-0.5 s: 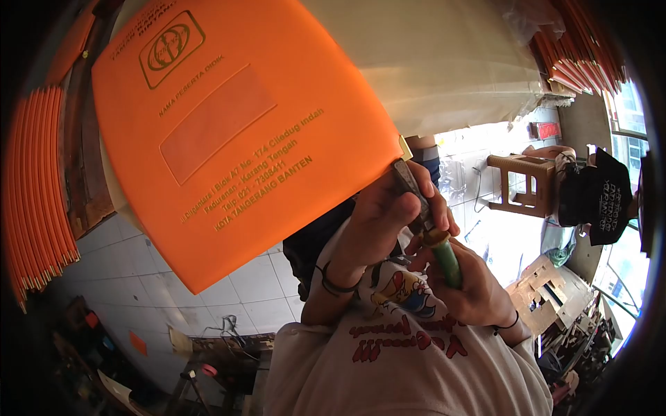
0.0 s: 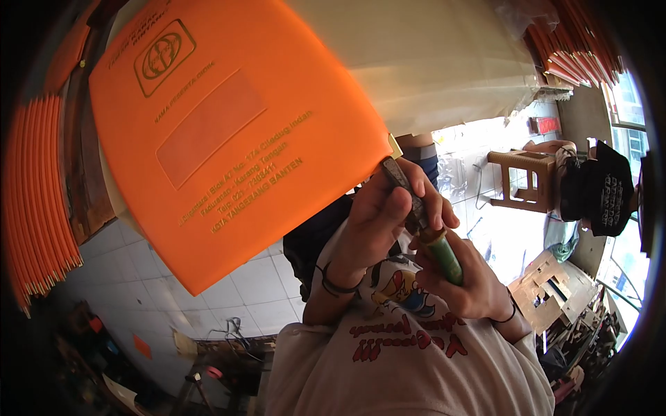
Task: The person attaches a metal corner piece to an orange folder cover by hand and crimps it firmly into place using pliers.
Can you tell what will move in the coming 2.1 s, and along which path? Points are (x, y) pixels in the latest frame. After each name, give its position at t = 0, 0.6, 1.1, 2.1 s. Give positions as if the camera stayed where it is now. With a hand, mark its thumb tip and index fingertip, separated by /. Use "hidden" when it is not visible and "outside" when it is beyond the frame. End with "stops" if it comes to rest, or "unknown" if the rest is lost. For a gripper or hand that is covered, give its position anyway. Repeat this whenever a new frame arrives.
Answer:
orange folder with gold lettering: (227, 135) (222, 129) (221, 128) (213, 86)
green-handled pliers: (425, 224) (424, 220) (436, 222) (453, 214)
left hand: (396, 194)/(421, 192) (394, 199)/(417, 179) (311, 182)/(281, 152) (197, 231)/(199, 191)
right hand: (428, 280)/(415, 247) (433, 275)/(421, 245) (455, 282)/(424, 258) (464, 281)/(431, 251)

